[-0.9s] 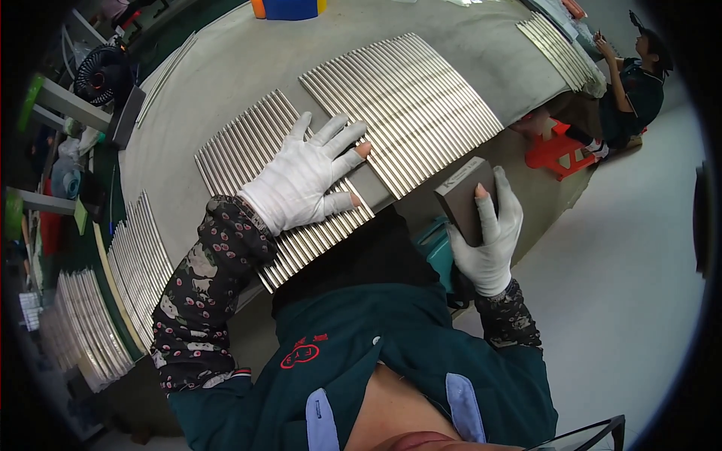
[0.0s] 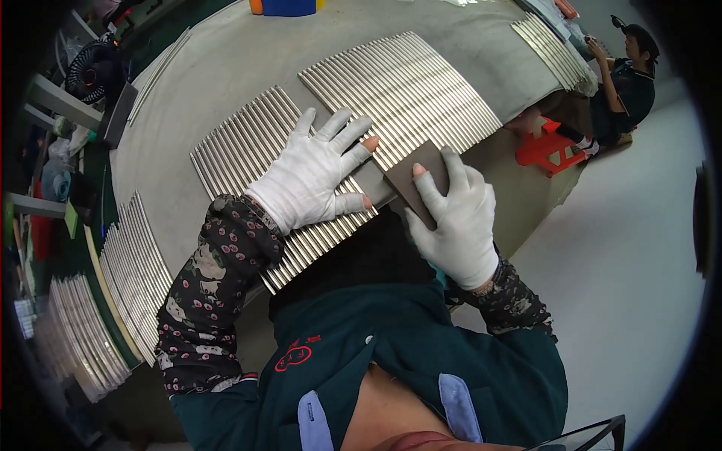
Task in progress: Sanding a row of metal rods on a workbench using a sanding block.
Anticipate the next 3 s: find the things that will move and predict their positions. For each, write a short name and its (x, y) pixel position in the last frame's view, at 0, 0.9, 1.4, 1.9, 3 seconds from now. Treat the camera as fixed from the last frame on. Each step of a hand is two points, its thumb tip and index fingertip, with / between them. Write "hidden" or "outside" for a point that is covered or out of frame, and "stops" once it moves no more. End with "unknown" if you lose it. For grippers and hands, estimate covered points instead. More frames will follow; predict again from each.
dark sanding block: (419, 182) (467, 217) (474, 211) (450, 196) (417, 209)
left hand: (370, 207)/(378, 136) (367, 180)/(387, 147) (373, 173)/(381, 162) (387, 174)/(394, 165) (391, 171)/(392, 163)
right hand: (420, 216)/(422, 170) (462, 245)/(469, 206) (467, 241)/(477, 200) (446, 227)/(455, 181) (439, 221)/(439, 174)

